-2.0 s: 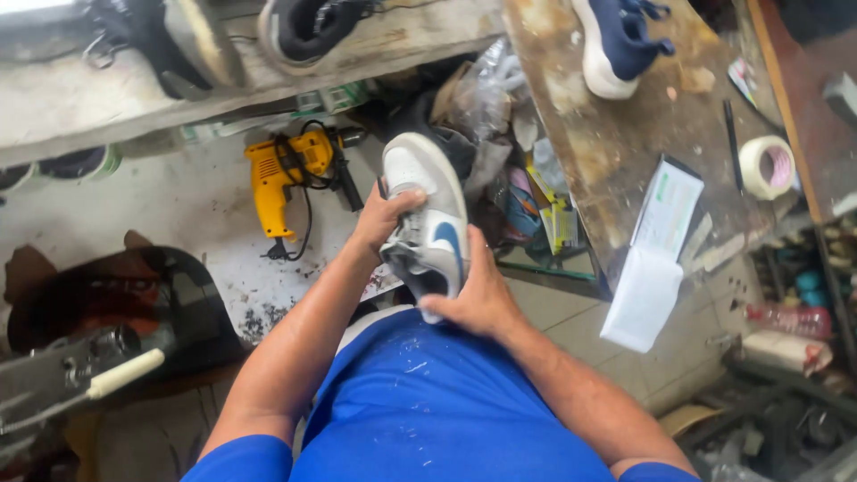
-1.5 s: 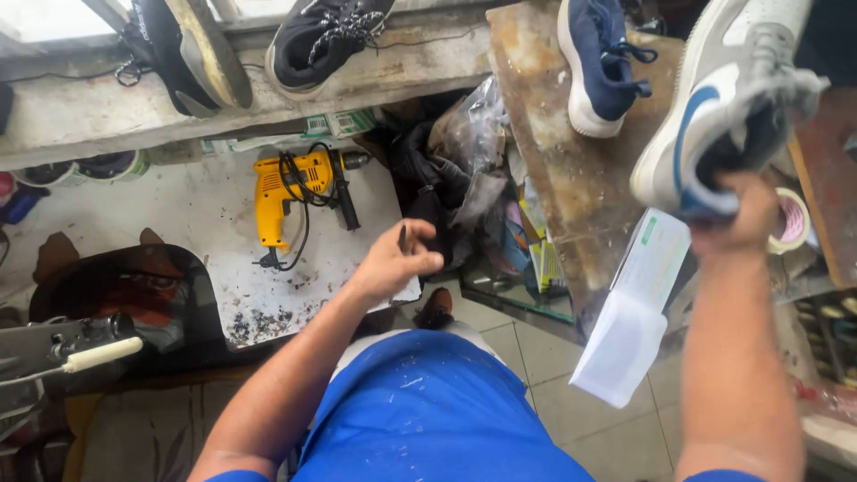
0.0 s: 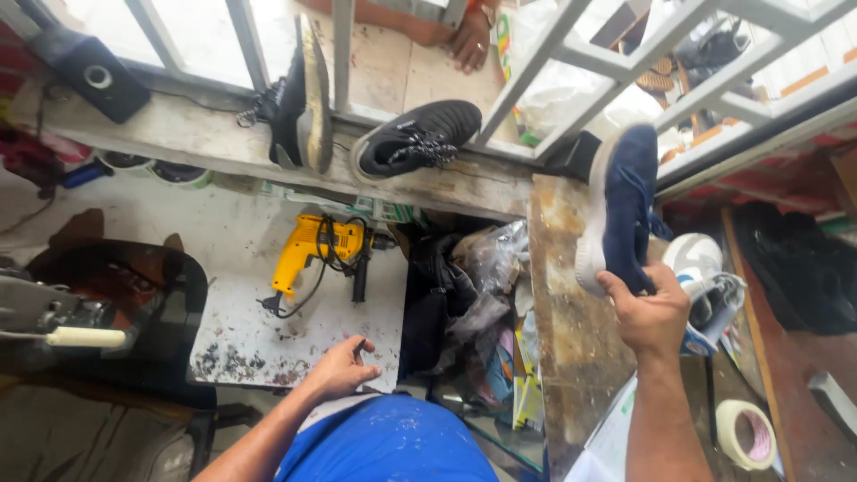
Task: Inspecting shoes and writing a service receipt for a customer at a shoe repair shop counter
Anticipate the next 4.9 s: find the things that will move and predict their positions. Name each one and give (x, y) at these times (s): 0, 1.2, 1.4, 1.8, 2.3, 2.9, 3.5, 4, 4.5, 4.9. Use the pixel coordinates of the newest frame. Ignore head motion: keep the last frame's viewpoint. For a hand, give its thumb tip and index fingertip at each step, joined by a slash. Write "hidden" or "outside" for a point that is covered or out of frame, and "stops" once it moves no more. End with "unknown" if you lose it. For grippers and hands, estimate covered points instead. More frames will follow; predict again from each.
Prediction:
white and grey sneaker with blue swoosh: (702, 289) (702, 289) (702, 289) (702, 289) (702, 289) (702, 289) (702, 289) (683, 280) (656, 262) (645, 261)
navy blue sneaker: (621, 208) (597, 256) stops
receipt book: (613, 439) (613, 439) (613, 439) (613, 439) (613, 439) (613, 439) (613, 439) (613, 439) (613, 439) (634, 438)
clear ballpoint pen with black cap: (359, 349) (343, 367) (336, 367) (329, 366) (328, 357) (461, 395) outside (683, 357) (713, 444) (707, 467)
left hand: (381, 375)/(374, 357) (361, 392)/(355, 375) (355, 392)/(350, 375) (346, 390)/(343, 371) (340, 375)/(342, 359) (452, 400)/(485, 396) outside (609, 348)/(620, 294) (656, 278)/(668, 259) (656, 464)/(620, 412)
right hand: (605, 273)/(628, 283) (591, 304)/(613, 288) (591, 304)/(614, 288) (591, 304)/(616, 290) (519, 335)/(538, 270) (428, 434)/(443, 395) outside (660, 330)/(696, 329) (675, 414)/(703, 404) (678, 448)/(696, 439)

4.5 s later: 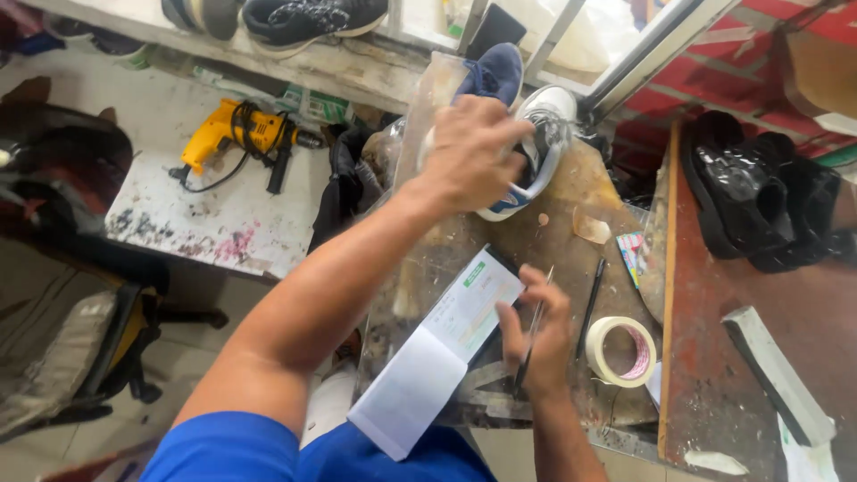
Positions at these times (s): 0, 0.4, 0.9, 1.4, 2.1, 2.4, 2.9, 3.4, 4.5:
receipt book: (439, 351) (467, 328) (429, 340) (430, 337) (424, 348) stops
clear ballpoint pen with black cap: (533, 332) (533, 364) (545, 365) (557, 378) (559, 376) (558, 374) (559, 378) (562, 377) (564, 372)
left hand: (501, 141)/(515, 117) (486, 359)/(465, 303) (447, 373)/(448, 339) (455, 379)/(456, 349) (487, 211)/(490, 130) (513, 221)/(510, 180) (511, 222)/(515, 161) (358, 166)/(302, 85) (406, 124)/(365, 33)
right hand: (501, 298)/(531, 288) (508, 342)/(526, 332) (517, 344)/(538, 336) (533, 345)/(551, 342) (540, 345)/(547, 339) stops

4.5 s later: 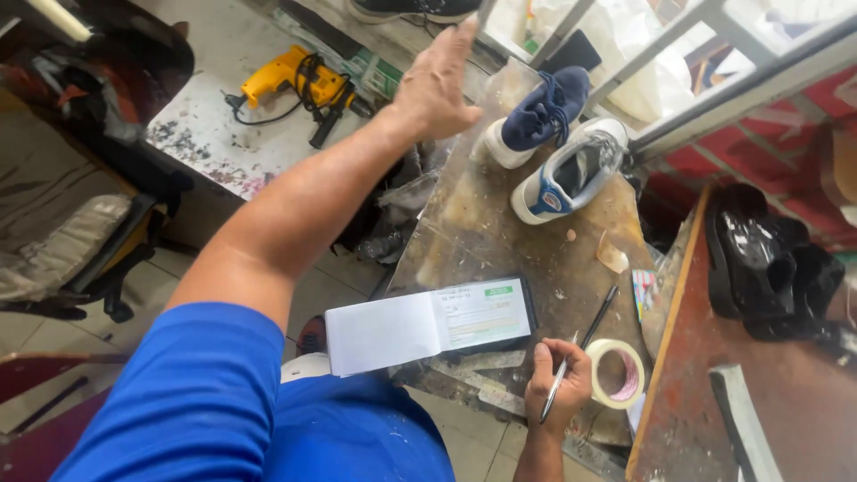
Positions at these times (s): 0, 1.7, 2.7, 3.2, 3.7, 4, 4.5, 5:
receipt book: (431, 325) (431, 325) (431, 325) (431, 325) (431, 325) (444, 318) (443, 312) (439, 308)
clear ballpoint pen with black cap: (558, 378) (377, 383) (510, 388) (506, 396) (514, 391) (538, 406) (541, 416) (528, 384)
left hand: (478, 109)/(470, 15) outside (398, 216)/(428, 183) (454, 163)/(525, 121) (502, 215)/(539, 185) (462, 348)/(475, 313) (463, 346)/(472, 311) (432, 368)/(448, 337)
right hand: (544, 346)/(550, 344) (321, 396)/(323, 382) (492, 361)/(504, 352) (500, 364)/(513, 363) (517, 362)/(520, 355) (525, 367)/(534, 369) (517, 375)/(531, 377) (493, 346)/(489, 348)

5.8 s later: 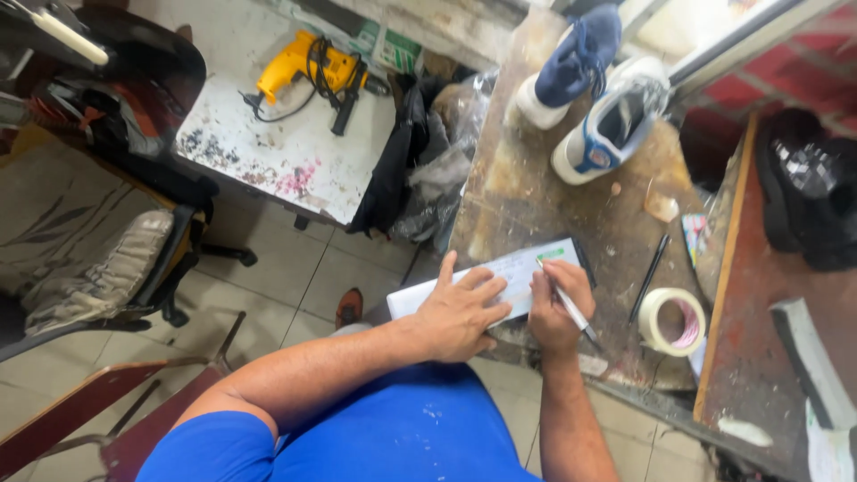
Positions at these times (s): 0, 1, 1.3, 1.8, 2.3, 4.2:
receipt book: (489, 284) (498, 290) (499, 289) (496, 287) (490, 291) (507, 300)
clear ballpoint pen with black cap: (568, 303) (545, 323) (545, 313) (552, 318) (600, 172) hidden
left hand: (491, 346)/(507, 309) (497, 350)/(509, 311) (498, 349)/(509, 311) (494, 346)/(511, 309) (490, 347)/(510, 311) outside
right hand: (538, 271)/(546, 267) (533, 276)/(537, 271) (533, 276)/(535, 272) (539, 271)/(546, 262) (572, 151)/(618, 133) unknown

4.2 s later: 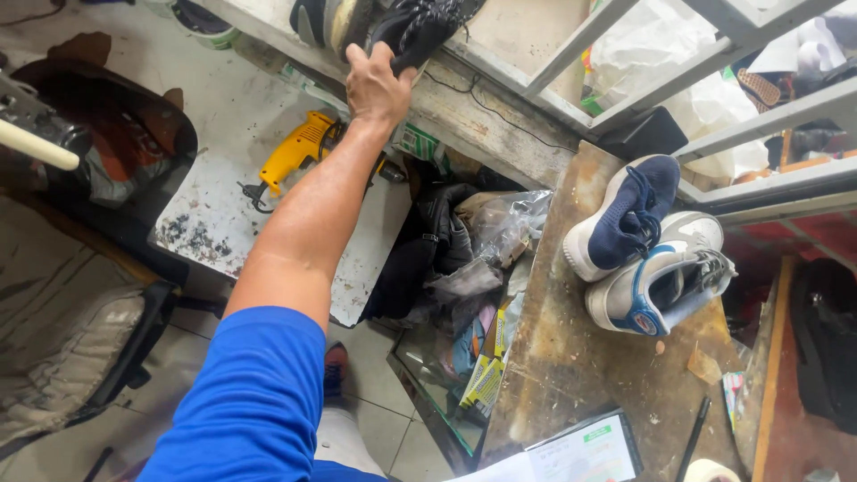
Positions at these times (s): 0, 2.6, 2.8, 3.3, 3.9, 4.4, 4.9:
receipt book: (562, 458) (562, 458) (562, 458) (518, 467) (520, 459) (514, 444) (514, 444)
left hand: (412, 72)/(389, 63) (412, 325)/(420, 289) (467, 439)/(467, 430) outside outside outside outside

